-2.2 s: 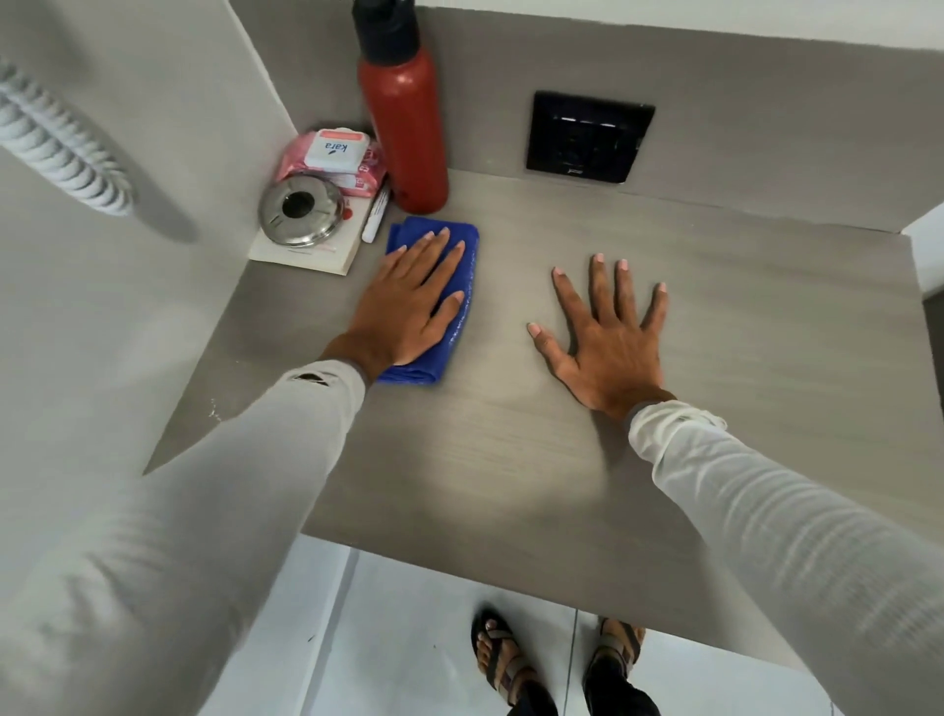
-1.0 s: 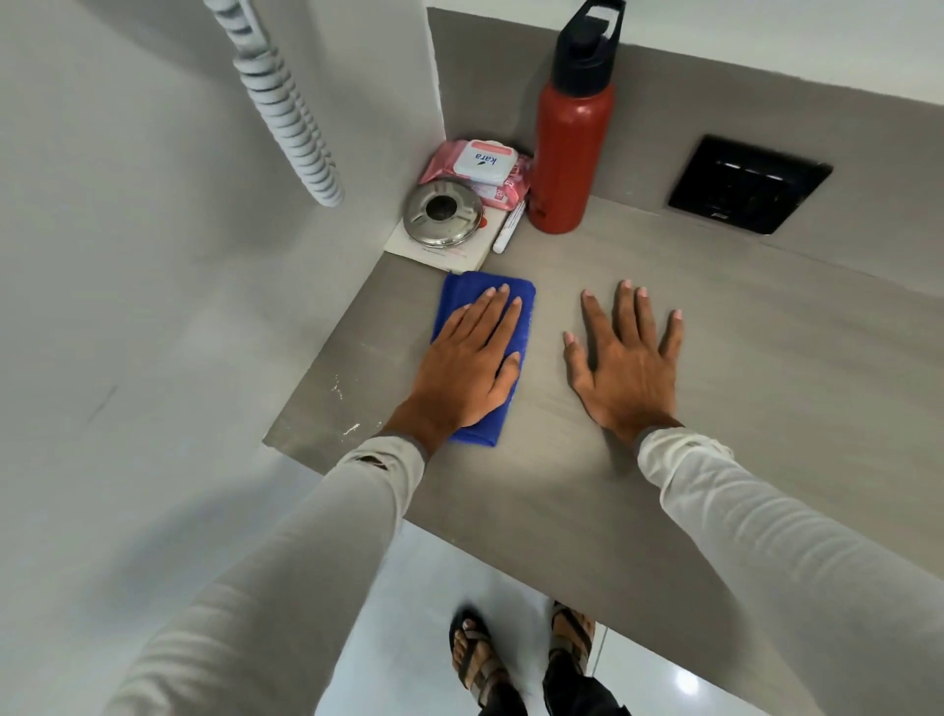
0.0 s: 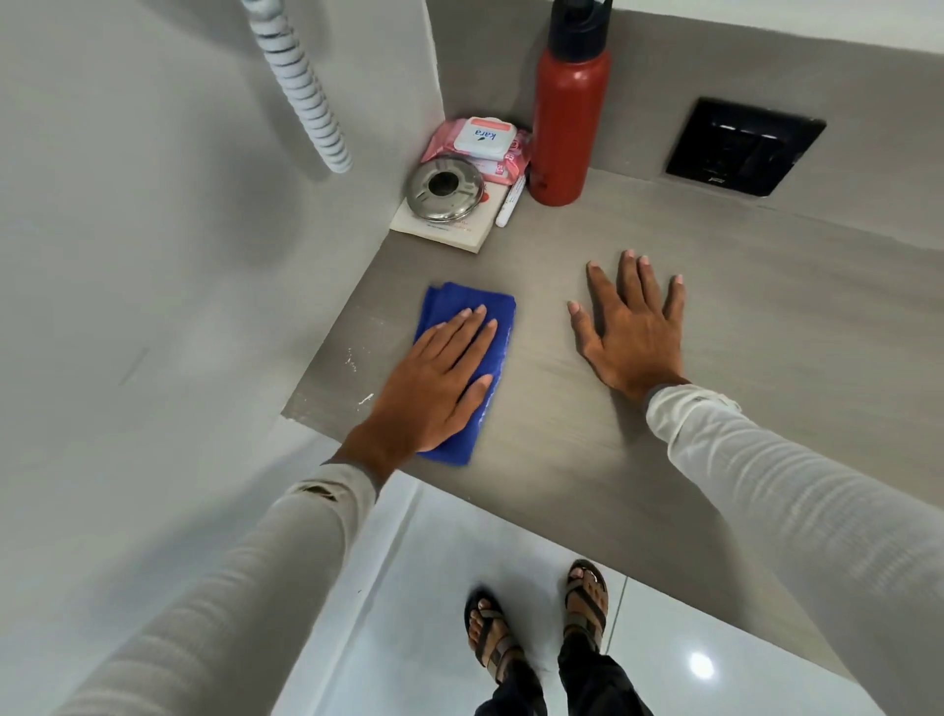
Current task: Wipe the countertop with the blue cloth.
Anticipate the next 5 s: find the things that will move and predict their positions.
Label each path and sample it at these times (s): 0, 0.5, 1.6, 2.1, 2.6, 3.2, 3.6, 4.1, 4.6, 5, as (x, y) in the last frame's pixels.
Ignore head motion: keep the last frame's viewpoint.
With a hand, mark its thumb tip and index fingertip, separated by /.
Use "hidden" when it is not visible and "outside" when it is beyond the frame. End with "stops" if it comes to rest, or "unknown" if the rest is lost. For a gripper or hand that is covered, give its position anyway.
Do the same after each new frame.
blue cloth: (460, 372) (369, 388) (411, 306) (348, 389) (424, 447) (572, 439) (435, 385) (825, 554) (686, 392) (638, 263)
left hand: (482, 374)/(484, 325) (388, 379)/(360, 341) (432, 310)/(437, 264) (375, 385)/(355, 341) (460, 431)/(408, 412) (600, 452)/(604, 404) (489, 376)/(457, 338) (913, 558)/(840, 493) (731, 390)/(703, 342) (677, 263)/(665, 220)
right hand: (581, 307)/(602, 265) (562, 318)/(585, 277) (563, 318)/(587, 275) (561, 321)/(586, 275) (604, 304)/(610, 271) (689, 336)/(694, 291) (787, 343)/(810, 302) (868, 319)/(891, 266) (879, 362)/(891, 310) (914, 338)/(938, 291)

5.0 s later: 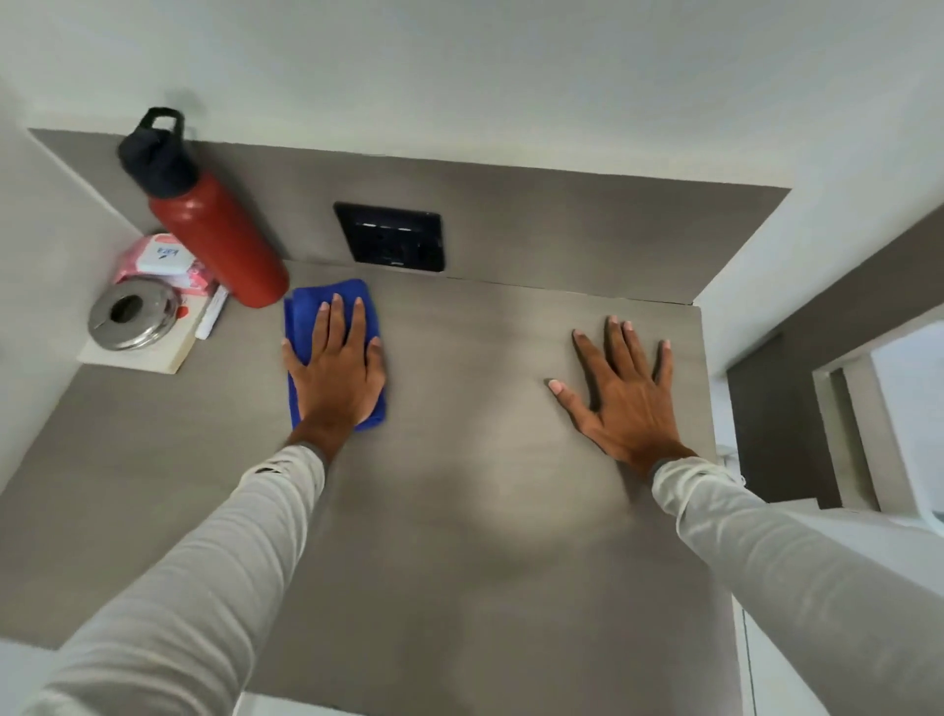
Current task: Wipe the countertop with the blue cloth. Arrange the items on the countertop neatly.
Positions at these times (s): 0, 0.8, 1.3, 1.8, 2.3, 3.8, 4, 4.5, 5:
blue cloth: (333, 354) (501, 349) (493, 342) (487, 332) (466, 342) outside outside outside outside
left hand: (371, 347)/(354, 308) (542, 348)/(534, 308) (491, 335)/(465, 299) (474, 354)/(451, 324) (439, 374)/(425, 356) (732, 375)/(734, 358) outside/(909, 409) outside (932, 494)/(872, 445)
right hand: (560, 384)/(584, 334) (691, 385)/(703, 325) (636, 389)/(643, 327) (512, 292)/(511, 270) (487, 313)/(473, 293) (869, 372)/(877, 365) outside outside outside

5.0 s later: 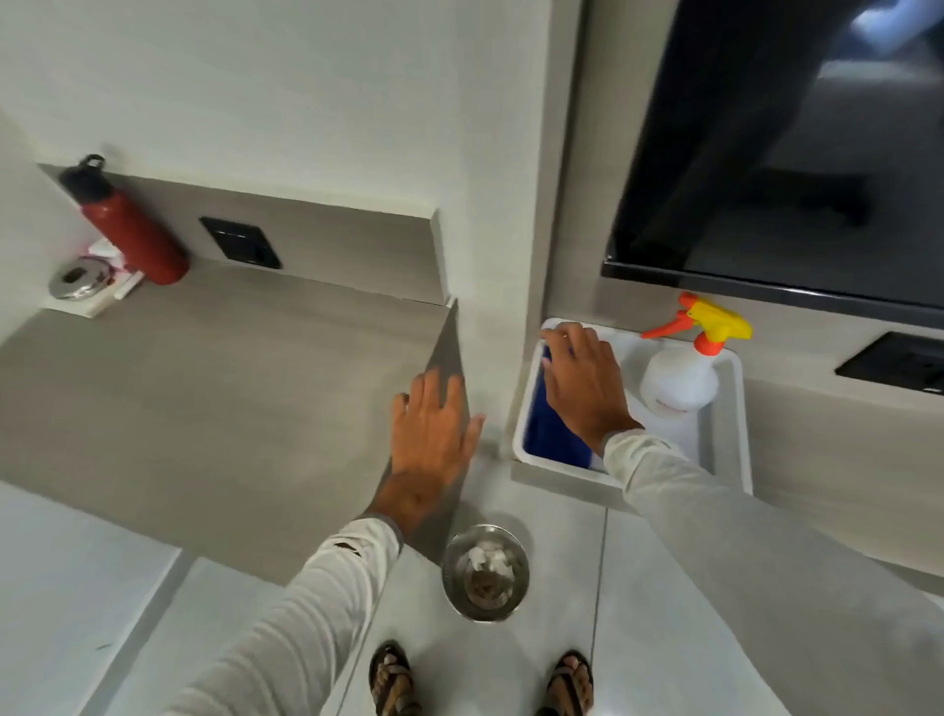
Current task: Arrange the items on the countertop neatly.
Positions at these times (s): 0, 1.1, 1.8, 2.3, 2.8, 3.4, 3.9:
blue cloth: (555, 416) hidden hidden hidden (231, 261) stops
red water bottle: (128, 229) (128, 229) (135, 224) (196, 259) (369, 289) (377, 281) (377, 286)
round steel ashtray: (78, 278) (78, 278) (94, 278) (129, 282) (280, 300) (274, 298) (256, 296)
left hand: (478, 413)/(452, 380) (37, 346)/(6, 306) (98, 279)/(75, 258) (126, 302)/(117, 261) (275, 321)/(277, 286) (278, 320)/(272, 279) (160, 302)/(154, 276)
right hand: (557, 365)/(550, 340) (91, 297)/(119, 242) (100, 244)/(151, 223) (156, 281)/(205, 257) (327, 298)/(374, 284) (322, 300)/(383, 293) (231, 314)/(254, 288)

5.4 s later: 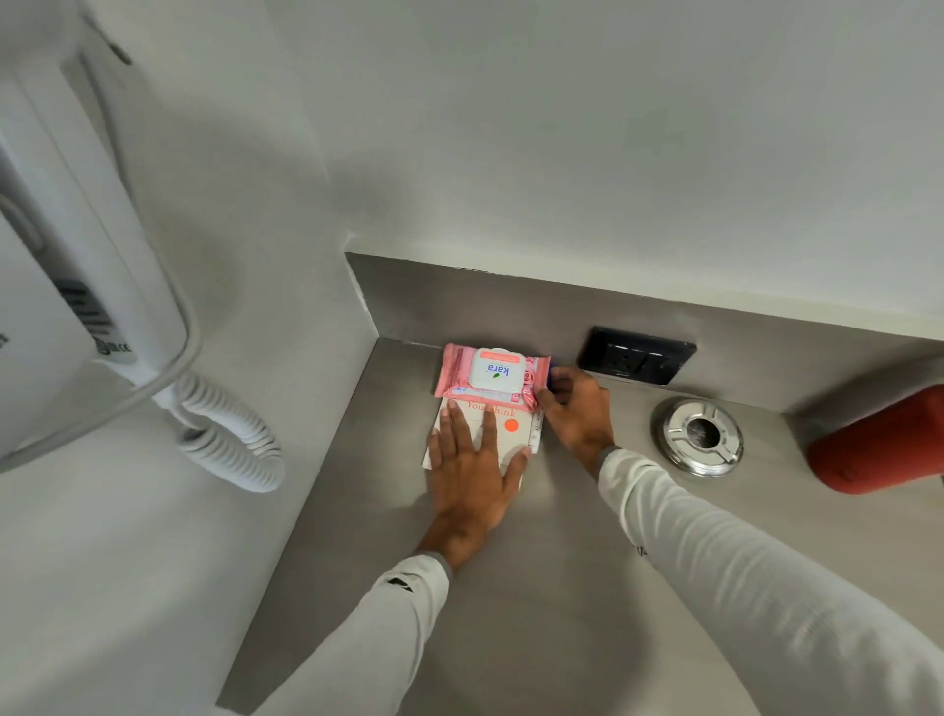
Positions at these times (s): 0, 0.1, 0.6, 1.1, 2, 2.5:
pink wet wipes pack: (493, 376) (505, 378) (506, 386) (407, 399) stops
white paperback book: (487, 422) (500, 425) (509, 430) (507, 423) (536, 427) (544, 429)
white marker with blue cap: (538, 421) (554, 424) (563, 414) (567, 394) (587, 423) (595, 422)
left hand: (521, 450)/(486, 408) (529, 451)/(500, 417) (484, 402)/(506, 356) (425, 412)/(389, 379) (531, 461)/(522, 411) (542, 460)/(528, 410)
right hand: (535, 390)/(541, 380) (548, 392)/(553, 383) (569, 405)/(556, 385) (519, 435)/(530, 400) (590, 433)/(587, 423) (594, 426)/(596, 419)

